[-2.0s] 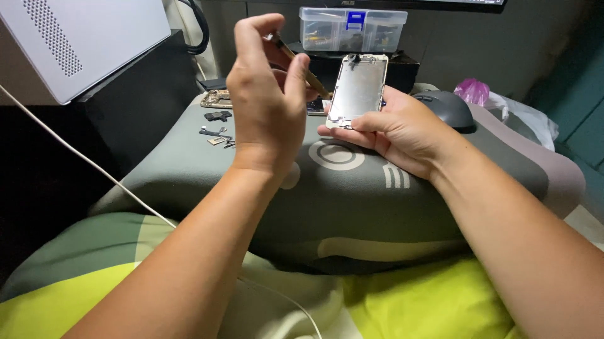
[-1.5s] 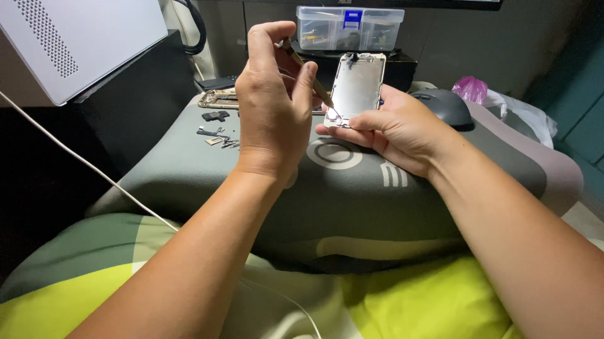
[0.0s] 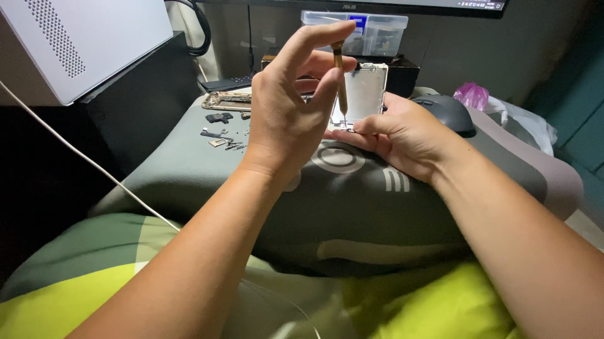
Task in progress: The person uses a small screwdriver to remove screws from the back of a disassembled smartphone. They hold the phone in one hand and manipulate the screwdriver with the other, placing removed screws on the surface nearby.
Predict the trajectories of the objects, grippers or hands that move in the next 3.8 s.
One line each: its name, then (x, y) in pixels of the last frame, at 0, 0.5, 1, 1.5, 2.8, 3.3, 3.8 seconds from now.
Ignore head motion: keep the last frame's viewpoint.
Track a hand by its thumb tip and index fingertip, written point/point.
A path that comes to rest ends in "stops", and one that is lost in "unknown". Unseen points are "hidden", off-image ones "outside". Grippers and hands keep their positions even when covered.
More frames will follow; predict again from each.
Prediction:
small brass screwdriver: (342, 87) (338, 87) (337, 90) (328, 89) (247, 87) (291, 96) (293, 97)
phone screen with silver backplate: (361, 98) (361, 97) (359, 97) (362, 97) (356, 99) (340, 113) (340, 114)
left hand: (343, 70)/(348, 27) (350, 59)/(344, 30) (354, 63)/(344, 35) (346, 91)/(335, 41) (257, 79)/(238, 61) (289, 77)/(269, 63) (289, 79)/(270, 63)
right hand: (355, 130)/(341, 92) (354, 130)/(339, 98) (353, 131)/(339, 98) (355, 127)/(347, 96) (356, 122)/(381, 61) (330, 127)/(325, 121) (329, 126)/(329, 127)

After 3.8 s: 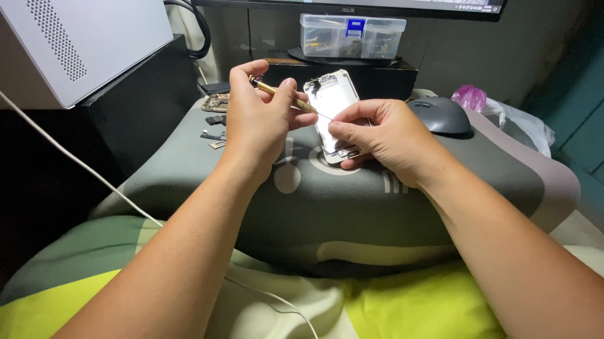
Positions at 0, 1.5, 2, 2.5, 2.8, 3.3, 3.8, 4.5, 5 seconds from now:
small brass screwdriver: (293, 100) (291, 99) (314, 90) (326, 103) (327, 102) (327, 102) (330, 102) (336, 104) (341, 100)
phone screen with silver backplate: (339, 116) (338, 116) (338, 125) (340, 128) (343, 129) (341, 130) (341, 131) (335, 128) (335, 127)
left hand: (289, 82)/(270, 66) (287, 82)/(268, 66) (319, 70)/(302, 33) (334, 82)/(323, 45) (337, 83)/(325, 47) (339, 81)/(328, 42) (346, 84)/(333, 44) (351, 69)/(321, 52) (349, 64)/(339, 43)
right hand: (329, 128)/(328, 129) (330, 129)/(332, 130) (339, 120)/(346, 126) (341, 125)/(344, 128) (340, 126)/(343, 129) (339, 125)/(343, 129) (337, 125)/(340, 129) stops

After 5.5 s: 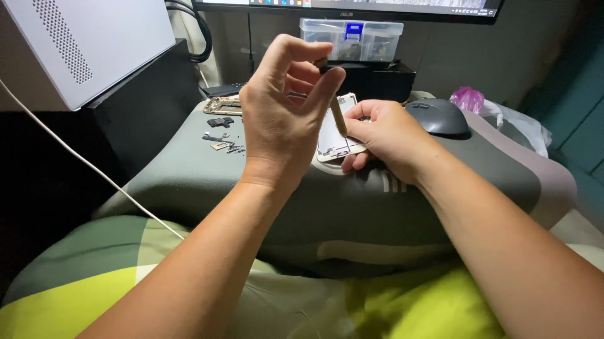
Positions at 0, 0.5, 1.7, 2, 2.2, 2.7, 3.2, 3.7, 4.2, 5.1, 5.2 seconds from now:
small brass screwdriver: (335, 106) (334, 105) (338, 103) (340, 105) (339, 108) (342, 106) (342, 107) (310, 89) (290, 91) (296, 94) (296, 94)
phone screen with silver backplate: (334, 127) (335, 126) (336, 124) (335, 124) (335, 125) (335, 124) (335, 123) (339, 120) stops
left hand: (347, 70)/(330, 59) (344, 72)/(326, 57) (340, 66)/(340, 53) (347, 68)/(343, 54) (354, 76)/(341, 59) (352, 71)/(349, 53) (349, 73)/(349, 53) (320, 83)/(287, 35) (294, 85)/(257, 51) (301, 88)/(266, 54) (301, 88)/(266, 54)

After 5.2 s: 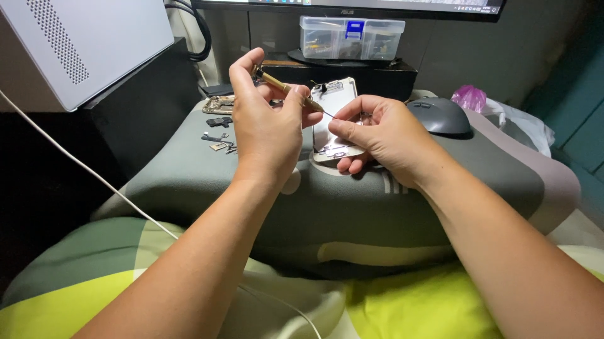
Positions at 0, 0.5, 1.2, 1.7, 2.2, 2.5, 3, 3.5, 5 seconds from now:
small brass screwdriver: (295, 94) (295, 95) (297, 96) (295, 90) (324, 99) (327, 102) (338, 101) stops
left hand: (301, 88)/(265, 53) (301, 87)/(264, 52) (302, 90)/(267, 52) (299, 83)/(260, 43) (331, 92)/(306, 38) (332, 95)/(312, 42) (344, 88)/(341, 37) (329, 73)/(330, 31) (340, 71)/(341, 34)
right hand: (329, 124)/(334, 124) (330, 126)/(337, 124) (329, 125)/(336, 125) (342, 119)/(337, 109) (343, 119)/(341, 108) (343, 122)/(340, 109) (336, 120)/(337, 115) (335, 124)/(338, 115) (331, 122)/(338, 111)

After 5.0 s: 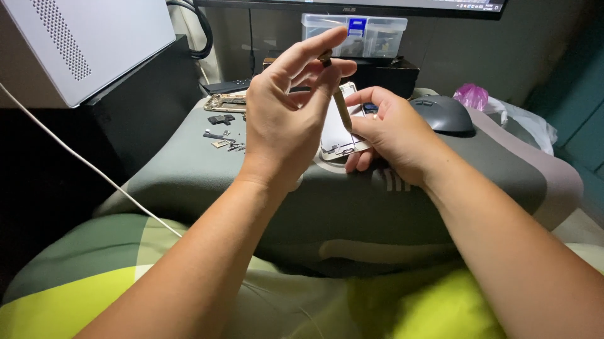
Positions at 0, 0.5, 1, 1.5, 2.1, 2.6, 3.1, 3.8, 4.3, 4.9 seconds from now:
small brass screwdriver: (339, 100) (343, 104) (332, 88) hidden hidden (194, 146) stops
phone screen with silver backplate: (339, 121) (340, 121) (348, 110) (359, 99) (359, 105) (363, 107) (335, 87) (250, 51) (254, 52) (249, 48)
gold phone housing: (228, 103) (228, 103) (228, 103) (228, 103) (228, 103) (228, 103) (228, 103) hidden hidden (276, 98)
left hand: (343, 67)/(344, 30) (356, 76)/(351, 31) (326, 71)/(321, 15) (197, 105)/(200, 88) (209, 136)/(210, 124) (349, 117)/(337, 103) (297, 85)/(302, 62) (211, 75)/(208, 53) (211, 74)/(209, 52) (209, 71)/(205, 48)
right hand: (333, 119)/(340, 108) (335, 122)/(342, 104) (354, 114)/(359, 80) (370, 112)/(365, 94) (362, 113)/(364, 99) (363, 106)/(364, 97) (356, 100)/(344, 104) (282, 112)/(278, 118) (286, 105)/(287, 112) (299, 101)/(299, 103)

